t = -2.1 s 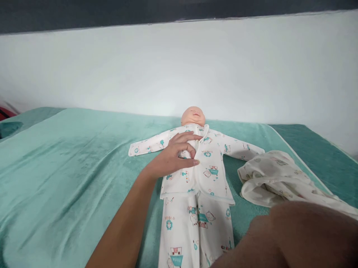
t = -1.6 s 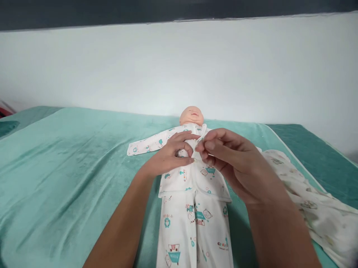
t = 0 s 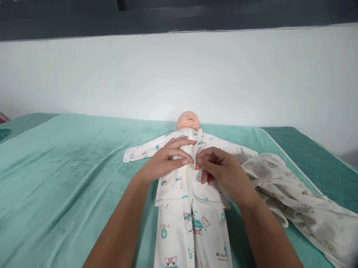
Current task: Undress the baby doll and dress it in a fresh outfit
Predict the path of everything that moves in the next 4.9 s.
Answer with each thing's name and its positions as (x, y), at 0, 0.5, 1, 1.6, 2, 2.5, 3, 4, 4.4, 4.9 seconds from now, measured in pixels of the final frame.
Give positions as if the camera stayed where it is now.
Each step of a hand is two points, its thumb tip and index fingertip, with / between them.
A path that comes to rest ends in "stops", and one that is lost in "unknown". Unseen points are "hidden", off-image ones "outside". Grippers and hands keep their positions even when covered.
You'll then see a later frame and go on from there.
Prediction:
baby doll: (190, 162) (190, 162) (190, 162) (190, 162) (190, 162) (190, 162) (190, 162) (190, 162) (189, 148) (195, 150)
white printed baby shirt: (191, 170) (191, 169) (189, 167) (163, 159) (159, 164) (156, 170) (155, 168) (155, 172) (161, 170) (165, 169)
left hand: (190, 161)/(194, 165) (190, 169)/(186, 168) (182, 151)/(185, 144) (153, 145)/(154, 137) (157, 143)/(163, 136) (156, 142)/(162, 136) (152, 142)/(159, 137) (154, 144)/(160, 142) (148, 144)/(158, 138) (152, 146)/(153, 142)
right hand: (197, 157)/(197, 159) (192, 162)/(193, 155) (196, 164)/(194, 151) (227, 156)/(220, 150) (227, 147)/(223, 137) (217, 145)/(209, 136) (213, 145)/(206, 135) (161, 146)/(160, 141) (167, 143)/(165, 140) (170, 139)/(170, 136)

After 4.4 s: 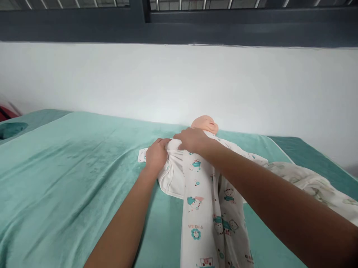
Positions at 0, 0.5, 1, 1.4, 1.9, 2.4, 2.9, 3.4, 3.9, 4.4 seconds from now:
baby doll: (205, 152) (210, 154) (204, 154) (205, 152) (205, 152) (202, 150) (198, 150) (185, 144) (178, 145) (186, 149)
white printed baby shirt: (173, 172) (176, 172) (174, 171) (174, 174) (238, 174) (236, 176) (237, 178) (233, 173) (230, 173) (233, 176)
left hand: (162, 146)/(171, 141) (165, 148)/(166, 144) (161, 148)/(164, 145) (163, 152)/(167, 138) (229, 152)/(226, 155) (227, 158)/(228, 153) (227, 156)/(228, 155) (215, 140)/(218, 138) (208, 140)/(211, 138) (220, 148)/(222, 145)
right hand: (181, 146)/(179, 143) (185, 142)/(184, 140) (198, 138)/(192, 135) (234, 157)/(226, 145) (236, 151)/(233, 146) (241, 151)/(235, 146) (241, 150)/(236, 149) (244, 152)/(240, 146) (243, 149)/(242, 144) (248, 147)/(247, 143)

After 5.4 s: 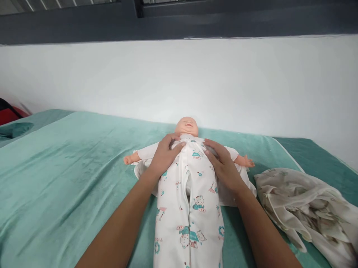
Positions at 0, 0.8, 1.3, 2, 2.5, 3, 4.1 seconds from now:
white printed baby pants: (188, 207) (182, 260) outside outside outside outside hidden
left hand: (184, 143)/(182, 140) (179, 158)/(171, 167) (171, 189)/(163, 177) (165, 212)/(159, 198) (156, 217)/(153, 210) (153, 242)/(145, 245) outside
right hand: (206, 151)/(204, 143) (198, 161)/(214, 172) (202, 197)/(213, 197) (197, 228)/(208, 219) (211, 237)/(215, 240) outside outside

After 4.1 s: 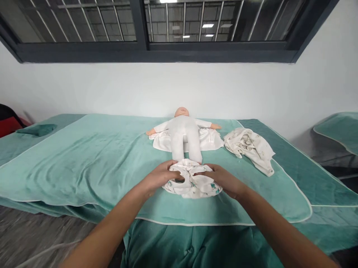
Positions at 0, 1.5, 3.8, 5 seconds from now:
white printed baby pants: (191, 179) (178, 193) (160, 152) (160, 148)
left hand: (183, 177)/(184, 170) (161, 126)/(145, 130) (169, 149)/(172, 139) (184, 127)/(183, 129)
right hand: (195, 172)/(195, 174) (206, 124)/(231, 127) (241, 266)/(193, 222) (186, 113)/(192, 111)

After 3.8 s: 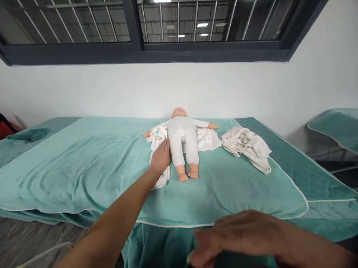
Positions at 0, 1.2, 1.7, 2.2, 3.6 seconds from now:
baby doll: (182, 132) (182, 126) (157, 119) (137, 126) (153, 122)
white printed baby pants: (159, 155) (159, 151) (159, 151) (159, 151) (180, 141)
left hand: (168, 150)/(170, 140) (182, 128)/(181, 130) (152, 118)/(156, 124) (130, 127)/(134, 132) (180, 133)/(182, 129)
right hand: outside/(192, 230) (183, 114)/(189, 112) (160, 106)/(164, 105) (142, 112)/(146, 110) (189, 127)/(189, 128)

